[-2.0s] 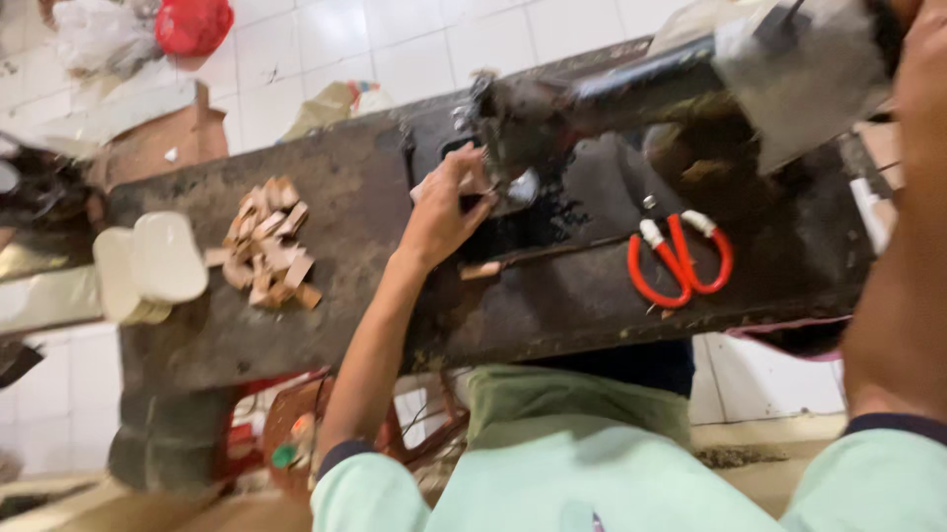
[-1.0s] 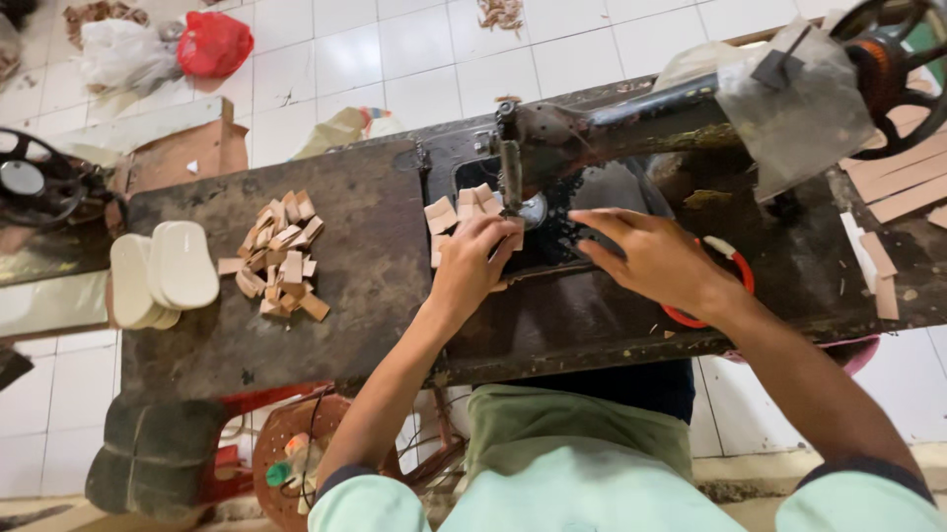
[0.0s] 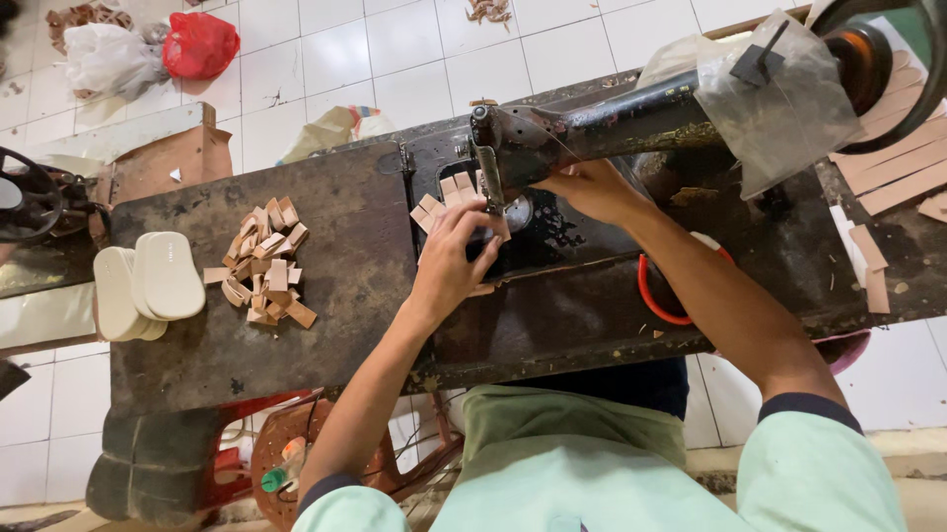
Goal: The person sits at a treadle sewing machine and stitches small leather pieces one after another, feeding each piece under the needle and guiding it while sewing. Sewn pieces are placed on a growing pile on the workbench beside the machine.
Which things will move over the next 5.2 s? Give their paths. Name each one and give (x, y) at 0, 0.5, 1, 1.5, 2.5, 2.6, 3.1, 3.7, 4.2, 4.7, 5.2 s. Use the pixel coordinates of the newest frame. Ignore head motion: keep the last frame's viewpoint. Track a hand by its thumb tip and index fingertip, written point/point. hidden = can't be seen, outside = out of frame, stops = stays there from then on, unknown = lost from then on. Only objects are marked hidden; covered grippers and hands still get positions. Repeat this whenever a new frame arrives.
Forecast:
small folded tan leather piece: (500, 226) (496, 220) (496, 215) (494, 216) (506, 217) (506, 217) (506, 210) (491, 212) (484, 208) (484, 213) (477, 204)
left hand: (496, 242)/(489, 223) (491, 234)/(477, 210) (491, 228)/(477, 209) (494, 225)/(475, 209) (496, 245)/(497, 223) (496, 246)/(496, 223) (496, 246)/(496, 223) (491, 235)/(483, 214) (494, 223)/(483, 218) (488, 224)/(473, 201) (486, 222)/(469, 197)
right hand: (521, 176)/(521, 171) (523, 181)/(520, 176) (524, 182)/(525, 185) (517, 174)/(517, 171) (519, 178)/(521, 97) (515, 171)/(514, 138) (801, 124)/(812, 95) (817, 75)/(840, 39) (508, 151)/(502, 80) (550, 213)/(535, 204) (877, 66)/(869, 79)

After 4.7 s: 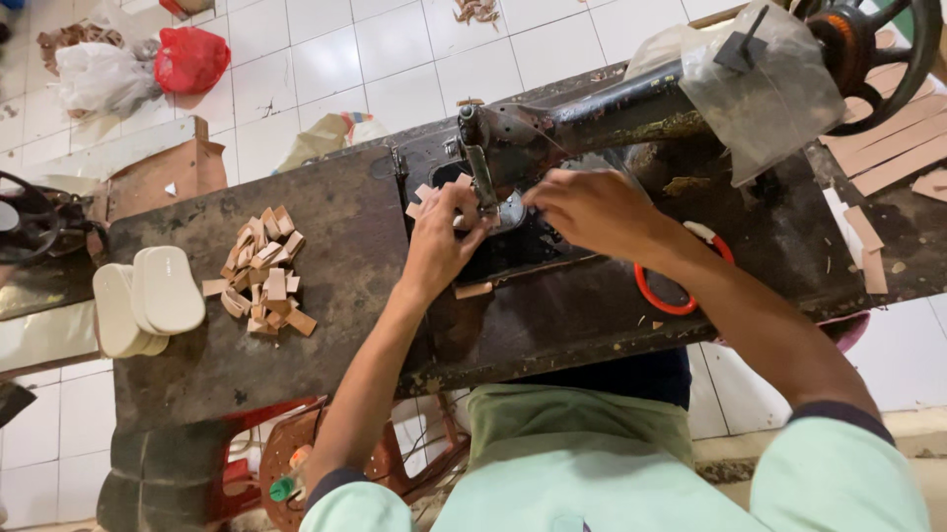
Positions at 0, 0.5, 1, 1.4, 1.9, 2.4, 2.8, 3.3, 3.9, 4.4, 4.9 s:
small folded tan leather piece: (479, 211) (472, 202) (459, 201) stops
small folded tan leather piece: hidden hidden hidden (285, 215) (501, 230) (497, 230) (495, 227) (494, 229) (489, 224) stops
left hand: (485, 223)/(468, 201) (483, 221)/(464, 197) (375, 212)/(347, 190) (303, 212)/(290, 219) (496, 238)/(490, 230) (499, 251)/(493, 234) (499, 247)/(493, 227) (496, 246)/(490, 234) (485, 235)/(473, 219) (487, 229)/(478, 216) (490, 226)/(478, 216)
right hand: (546, 208)/(530, 201) (865, 46)/(858, 59) (712, 140)/(716, 122) (542, 248)/(539, 224) (538, 218)/(533, 188) (513, 210)/(524, 202) (512, 166)/(511, 131) (508, 172)/(504, 160) (503, 177)/(504, 174) stops

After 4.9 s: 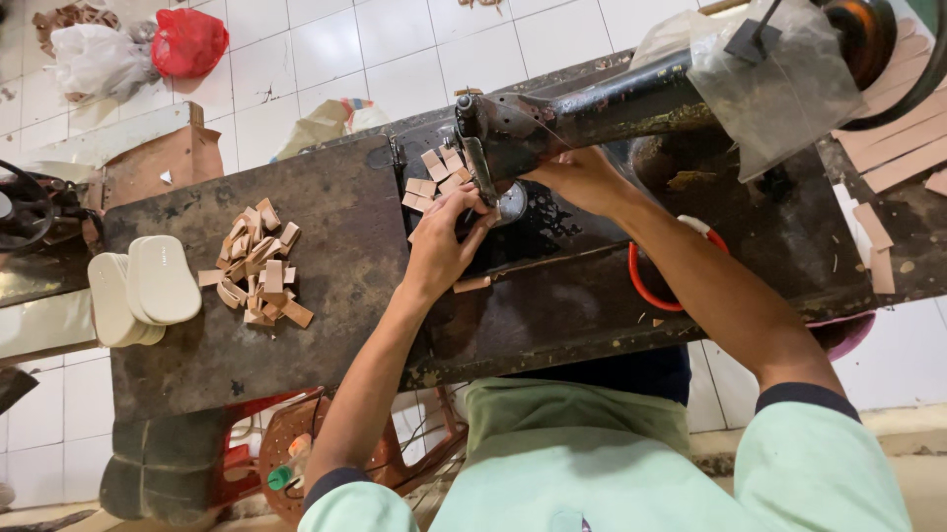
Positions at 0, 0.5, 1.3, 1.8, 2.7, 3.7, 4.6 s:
small folded tan leather piece: (491, 210) (494, 209) (503, 207) (498, 203) (476, 191) (473, 204) (485, 189)
chain of stitched tan leather pieces: (429, 180) (429, 180) (429, 180) (429, 180) (429, 180) (431, 193) (450, 195)
left hand: (490, 218)/(478, 208) (492, 222)/(478, 211) (495, 231)/(490, 210) (493, 231)/(490, 210) (484, 223)/(474, 211) (483, 221)/(465, 196) (369, 205)/(351, 191)
right hand: (507, 164)/(510, 162) (512, 165)/(510, 112) (526, 190)/(526, 177) (915, 14)/(919, 10) (518, 146)/(505, 116) (656, 190)/(640, 180) unknown

